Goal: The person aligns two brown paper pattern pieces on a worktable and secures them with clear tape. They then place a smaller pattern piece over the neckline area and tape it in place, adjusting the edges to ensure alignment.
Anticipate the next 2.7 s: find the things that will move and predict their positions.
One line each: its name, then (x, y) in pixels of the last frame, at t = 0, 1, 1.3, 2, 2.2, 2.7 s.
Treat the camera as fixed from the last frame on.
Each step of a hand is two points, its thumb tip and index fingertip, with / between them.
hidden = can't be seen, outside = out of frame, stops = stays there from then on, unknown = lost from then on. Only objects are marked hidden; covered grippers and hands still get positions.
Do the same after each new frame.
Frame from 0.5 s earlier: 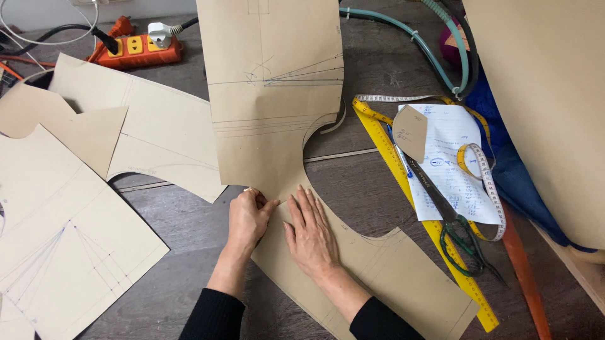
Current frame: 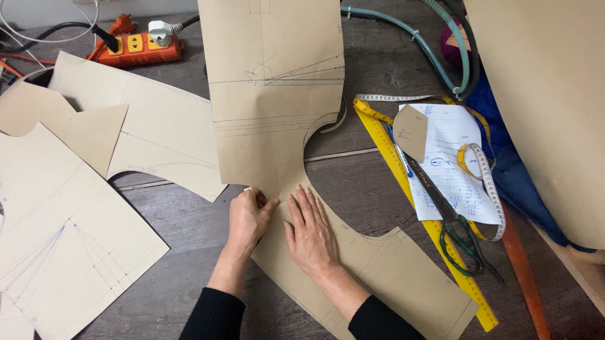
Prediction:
brown paper bodice pattern with dart lines: (275, 89) (262, 91) (212, 120) (121, 279) (121, 281) (123, 273)
plain brown paper bodice pattern: (369, 279) (369, 279) (369, 277) (363, 304) (365, 307) (361, 321)
left hand: (275, 201)/(267, 206) (233, 161)/(205, 154) (227, 201)/(209, 218) (187, 337)/outside (189, 337)/outside (186, 334)/(153, 339)
right hand: (285, 224)/(290, 198) (285, 229)/(289, 202) (282, 248)/(283, 216) (321, 271)/(327, 250) (320, 276)/(326, 264) (314, 283)/(320, 274)

